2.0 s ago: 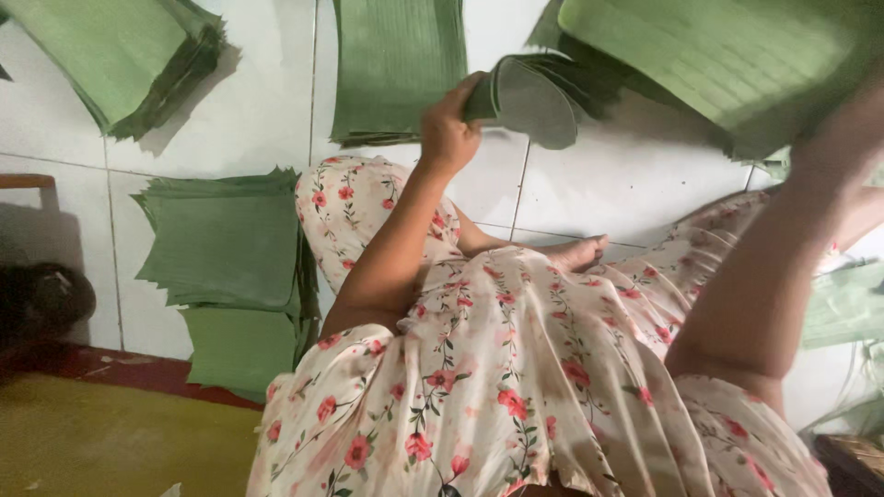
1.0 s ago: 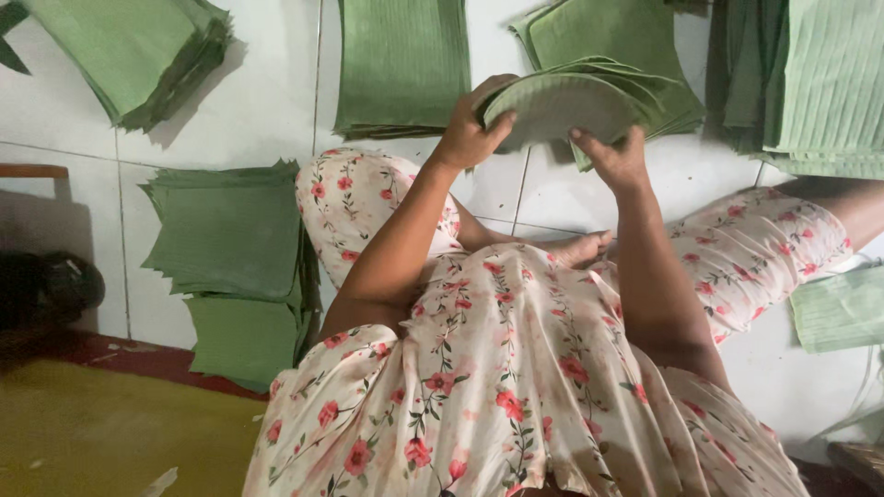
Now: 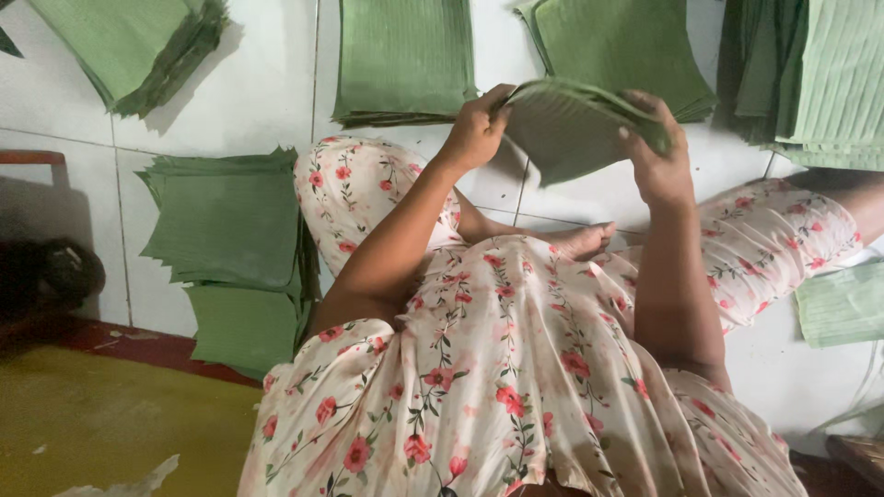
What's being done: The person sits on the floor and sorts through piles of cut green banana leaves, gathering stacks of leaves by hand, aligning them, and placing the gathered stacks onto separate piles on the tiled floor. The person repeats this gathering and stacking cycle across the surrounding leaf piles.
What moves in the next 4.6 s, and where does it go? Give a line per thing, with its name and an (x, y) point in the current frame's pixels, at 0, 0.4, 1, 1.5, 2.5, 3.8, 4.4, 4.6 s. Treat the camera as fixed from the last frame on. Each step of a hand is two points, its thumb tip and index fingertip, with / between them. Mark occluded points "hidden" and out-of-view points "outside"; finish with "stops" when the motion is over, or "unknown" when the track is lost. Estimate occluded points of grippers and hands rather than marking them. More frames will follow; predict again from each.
small stack of cut banana leaves: (580, 124) (563, 155) (637, 56) (625, 63) (622, 62) (619, 96) (616, 75) (588, 91)
left hand: (505, 108)/(513, 94) (537, 138)/(552, 115) (549, 34)/outside (570, 85)/(565, 111) (565, 92)/(556, 98) (576, 103)/(580, 90) (549, 72)/(562, 73) (544, 102)/(547, 87)
right hand: (618, 135)/(621, 99) (588, 182)/(618, 120) (689, 78)/(693, 63) (705, 79)/(752, 72) (646, 94)/(647, 89) (608, 83)/(597, 61) (635, 87)/(636, 76) (613, 97)/(611, 85)

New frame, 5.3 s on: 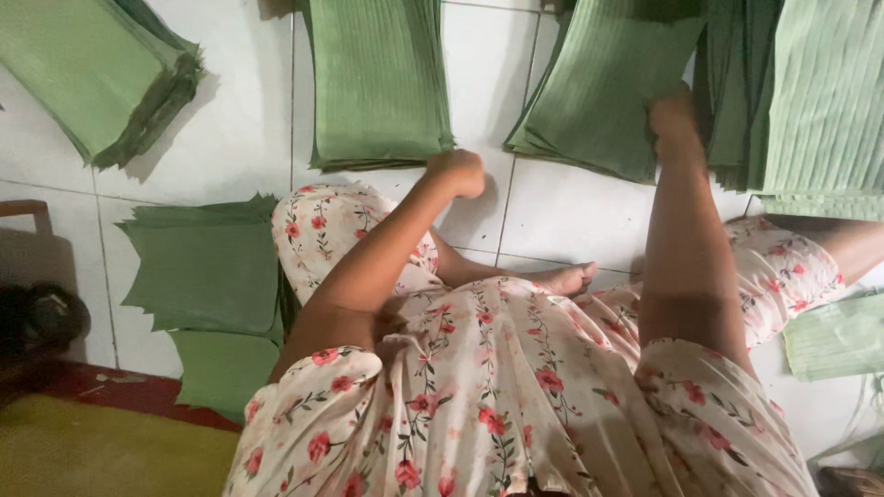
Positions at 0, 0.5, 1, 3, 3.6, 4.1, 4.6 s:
small stack of cut banana leaves: (608, 86) (604, 94) (619, 91) (243, 109) (266, 114) (240, 123) (240, 123)
stack of ribbed banana leaves: hidden hidden hidden hidden hidden (798, 27) (805, 158)
left hand: (466, 180)/(467, 175) (469, 167)/(464, 161) (571, 78)/(529, 68) (205, 82)/(184, 57) (215, 91)/(207, 85) (479, 137)/(471, 112) (576, 138)/(604, 160)
right hand: (638, 86)/(666, 58) (722, 110)/(780, 69) (700, 123)/(796, 76) unknown

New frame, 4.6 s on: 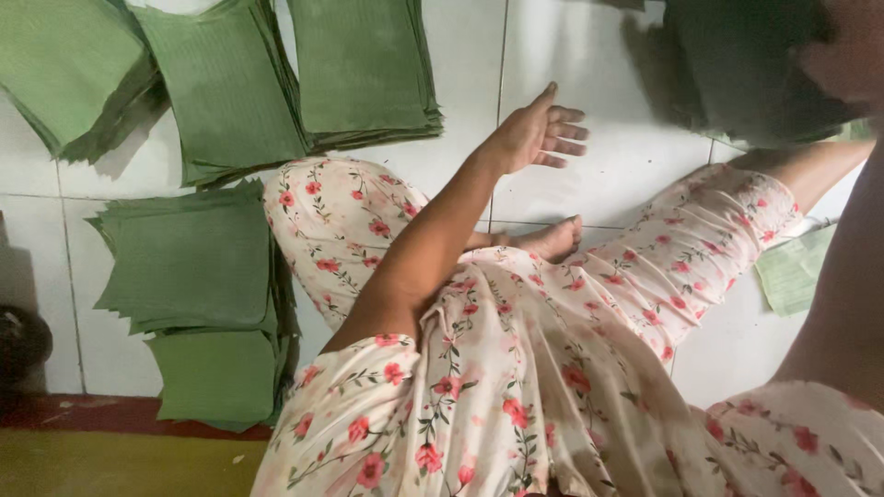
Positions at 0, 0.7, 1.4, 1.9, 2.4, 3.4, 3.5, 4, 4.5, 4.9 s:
stack of ribbed banana leaves: (760, 69) (523, 126) (550, 100) (554, 100) (518, 69) (507, 134) (507, 127) (473, 114) (533, 118) (547, 79)
left hand: (556, 87)/(582, 112) (469, 83)/(492, 89) (514, 138)/(500, 76) (494, 99)/(490, 88) (449, 86)/(444, 53) (467, 139)/(472, 112) (466, 127)/(470, 115) (439, 108)/(444, 92) (478, 96)/(479, 72) (499, 108)/(501, 91)
right hand: (783, 70)/(774, 36) (614, 99)/(558, 103) (575, 133)/(605, 89) (590, 136)/(594, 117) unknown

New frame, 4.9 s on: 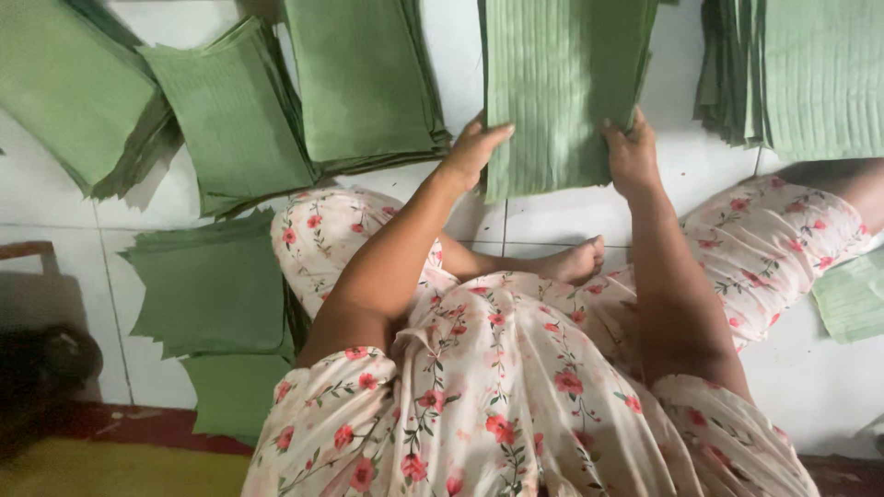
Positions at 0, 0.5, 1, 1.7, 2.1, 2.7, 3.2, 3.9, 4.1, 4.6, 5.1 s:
stack of ribbed banana leaves: (564, 91) (589, 75) (589, 75) (589, 75) (589, 75) (589, 75) (589, 75) (589, 75) (589, 75) (589, 75) (599, 63)
thick stack of jagged banana leaves: hidden hidden (843, 65) (796, 95) (531, 185) (511, 112) (487, 156) (468, 123) (468, 122) (477, 104) (474, 85)
left hand: (511, 125)/(514, 105) (504, 139)/(501, 131) (508, 133)/(508, 121) (524, 133)/(543, 144) (467, 111)/(525, 111) (483, 136)/(478, 95) (473, 183)/(471, 107) (439, 125)/(441, 104) (437, 99)/(434, 85) (454, 104)/(440, 83) (451, 110)/(432, 91)
right hand: (599, 115)/(600, 99) (679, 54)/outside (755, 56)/(804, 20) (795, 125)/(803, 79) (655, 187)/(622, 182) (569, 128)/(590, 94) (552, 186)/(574, 143) (539, 181)/(543, 155) (545, 147)/(548, 132) (543, 109)/(556, 92) (621, 33)/(666, 14)

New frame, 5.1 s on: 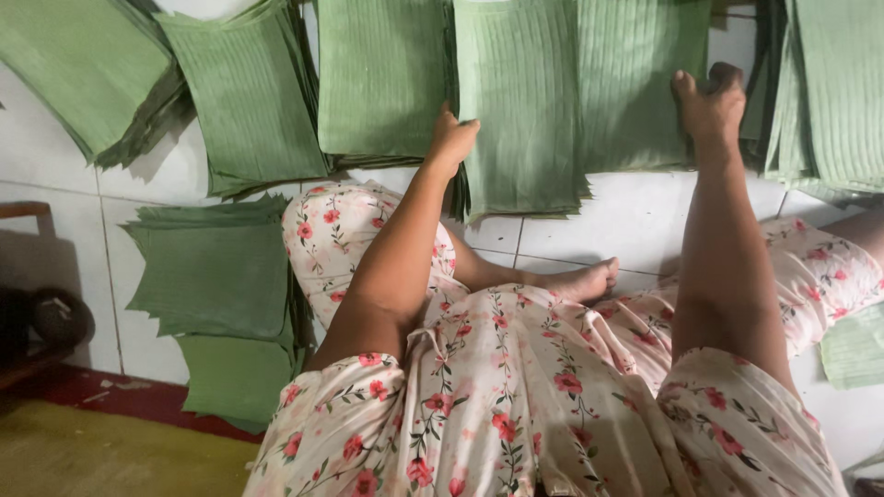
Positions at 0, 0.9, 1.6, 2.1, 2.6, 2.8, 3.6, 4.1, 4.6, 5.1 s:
stack of ribbed banana leaves: (641, 83) (643, 83) (632, 117) (381, 78) (391, 75) (386, 72) (384, 87) stops
thick stack of jagged banana leaves: (519, 108) (522, 106) (538, 88) stops
thick stack of cut banana leaves: hidden hidden hidden hidden hidden hidden hidden outside (781, 141) (669, 181)
left hand: (480, 115)/(462, 91) (480, 118)/(466, 98) (496, 76)/(475, 69) (348, 42)/(351, 27) (351, 76)/(344, 55) (375, 66)/(373, 39) (408, 126)/(404, 70) (404, 111)/(395, 62) (431, 114)/(420, 72) (590, 145)/(640, 165)
right hand: (670, 56)/(721, 41) (670, 84)/(680, 73) (756, 159)/(780, 115) (435, 58)/(442, 38) (432, 52)/(443, 35) (427, 45)/(436, 27) (556, 81)/(565, 57) (756, 98)/(858, 42) unknown

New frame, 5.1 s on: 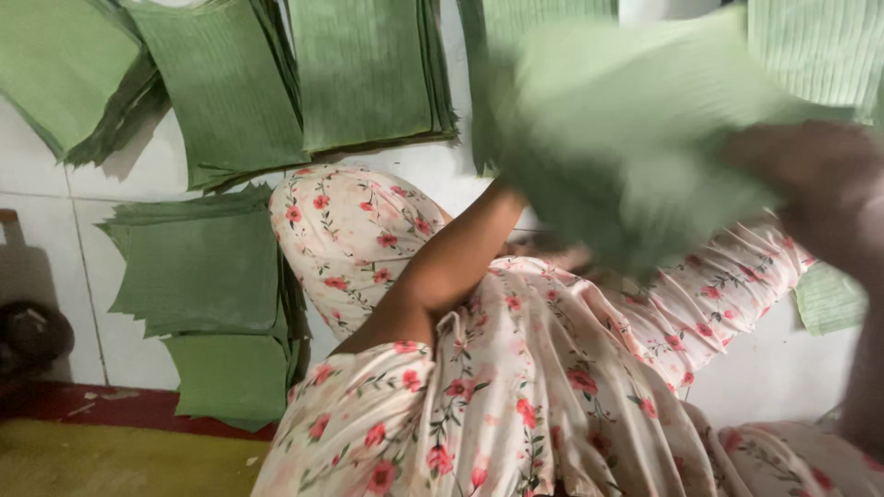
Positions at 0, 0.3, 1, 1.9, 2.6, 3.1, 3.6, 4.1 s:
thick stack of cut banana leaves: (642, 138) (622, 156) (616, 133) (575, 189) (577, 193) (580, 201) (574, 188) (567, 178)
left hand: (567, 111)/(614, 128) (540, 121)/(558, 121) (526, 164)/(519, 118) (517, 206)/(521, 157) (517, 205)/(522, 163) (512, 204)/(524, 164) (512, 198)/(522, 162) (504, 188)/(509, 160)
right hand: (747, 188)/(719, 159) (693, 153)/(680, 134) (613, 176)/(617, 157) (589, 246)/(590, 210) (634, 293)/(614, 268) (655, 231)/(647, 195) (595, 243)/(623, 179) (625, 206)/(631, 180)

